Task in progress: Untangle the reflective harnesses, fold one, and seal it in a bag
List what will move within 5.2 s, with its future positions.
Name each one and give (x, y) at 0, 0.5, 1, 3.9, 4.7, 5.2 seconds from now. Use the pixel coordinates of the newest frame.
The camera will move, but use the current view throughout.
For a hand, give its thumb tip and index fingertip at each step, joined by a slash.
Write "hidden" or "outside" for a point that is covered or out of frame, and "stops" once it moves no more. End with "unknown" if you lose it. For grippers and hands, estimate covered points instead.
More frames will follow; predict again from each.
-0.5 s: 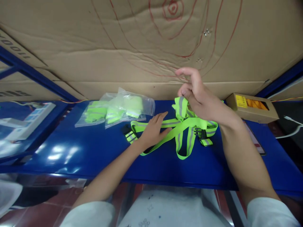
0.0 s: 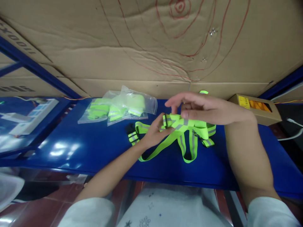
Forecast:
neon yellow reflective harness with black buckle: (179, 128) (167, 131) (172, 128) (137, 91) (149, 105) (155, 101)
left hand: (174, 127)/(172, 119) (157, 117)/(154, 108) (151, 110)/(147, 104) (11, 27)/(39, 35) outside (11, 32)/(47, 45)
right hand: (182, 118)/(166, 108) (171, 129)/(157, 106) (173, 119)/(175, 117) (211, 84)/(206, 83) (174, 93)/(182, 98) (219, 73)/(212, 73)

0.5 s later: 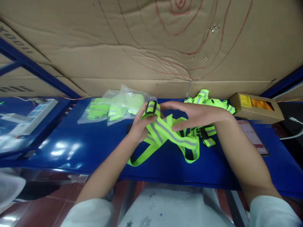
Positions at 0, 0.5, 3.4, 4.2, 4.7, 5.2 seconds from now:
neon yellow reflective harness with black buckle: (168, 131) (172, 127) (137, 90) (149, 104) (155, 101) (152, 103)
left hand: (158, 117)/(155, 107) (152, 109)/(147, 103) (2, 23)/(32, 30) unknown
right hand: (172, 129)/(157, 106) (174, 118)/(176, 116) (213, 83)/(207, 81) (175, 92)/(183, 97) (222, 71)/(215, 71) (193, 89)/(192, 82)

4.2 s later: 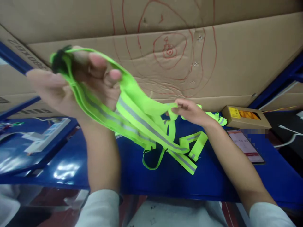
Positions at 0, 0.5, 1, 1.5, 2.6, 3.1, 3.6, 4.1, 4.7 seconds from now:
neon yellow reflective harness with black buckle: (149, 120) (154, 117) (152, 118) (171, 128) (179, 143) (179, 140) (181, 140) (175, 132) (170, 131)
left hand: (44, 59)/(86, 55) (62, 79)/(84, 85) (78, 74)/(90, 72) unknown
right hand: (169, 109)/(176, 112) (197, 95)/(196, 94) (185, 105)/(184, 100) (180, 123)/(192, 121) (172, 133)/(167, 132) (172, 122)/(164, 117) (163, 125)/(163, 106) (164, 114)/(169, 110) (157, 115)/(165, 103)

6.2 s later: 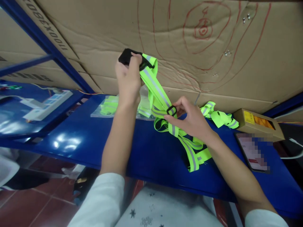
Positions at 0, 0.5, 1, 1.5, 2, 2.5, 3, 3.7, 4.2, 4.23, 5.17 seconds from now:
neon yellow reflective harness with black buckle: (171, 121) (174, 118) (171, 117) (169, 115) (179, 121) (180, 119) (181, 116) (162, 111) (164, 116) (164, 116) (158, 114)
left hand: (139, 55)/(136, 61) (159, 60)/(153, 66) (155, 55)/(151, 66) unknown
right hand: (164, 117)/(175, 110) (169, 110)/(176, 101) (166, 112)/(171, 110) (162, 118)/(170, 116) (180, 101)/(177, 110) (178, 105)/(178, 99) (177, 105)/(181, 97) (166, 117)/(171, 109) (167, 118)/(171, 111) (167, 118)/(172, 111) (180, 131)/(176, 133)

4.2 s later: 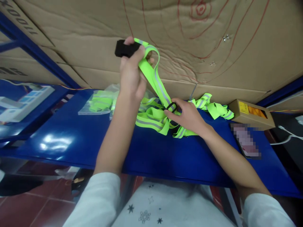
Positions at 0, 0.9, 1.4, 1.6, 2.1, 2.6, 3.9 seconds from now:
neon yellow reflective harness with black buckle: (160, 110) (153, 108) (153, 94) (154, 88) (156, 117) (168, 133) (170, 136)
left hand: (139, 48)/(130, 39) (57, 18)/(73, 32) (14, 17)/(34, 27) (25, 15)/(40, 24) (101, 71)/(114, 77) (112, 125)/(120, 124) (145, 122)/(151, 117)
right hand: (164, 111)/(168, 104) (177, 125)/(174, 127) (194, 110)/(190, 107) (202, 101)/(195, 97) (192, 126)/(186, 120) (194, 132)/(189, 118) (183, 133)/(189, 137)

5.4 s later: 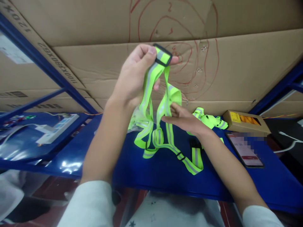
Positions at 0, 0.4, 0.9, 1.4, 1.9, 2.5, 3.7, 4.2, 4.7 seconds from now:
neon yellow reflective harness with black buckle: (160, 123) (164, 97) (154, 105) (159, 110) (161, 113) (145, 126) (141, 116) (152, 122) (150, 131)
left hand: (153, 50)/(158, 56) outside (71, 30)/(87, 41) (98, 80)/(101, 77) (93, 82)/(89, 72) (112, 83)/(116, 79) (75, 78)/(76, 76) unknown
right hand: (159, 119)/(157, 109) (176, 120)/(166, 115) (182, 123)/(180, 124) (207, 107)/(204, 110) (223, 104)/(210, 106) (175, 130)/(174, 131) (207, 109)/(204, 110) (200, 122)/(197, 117) (158, 127)/(153, 117)

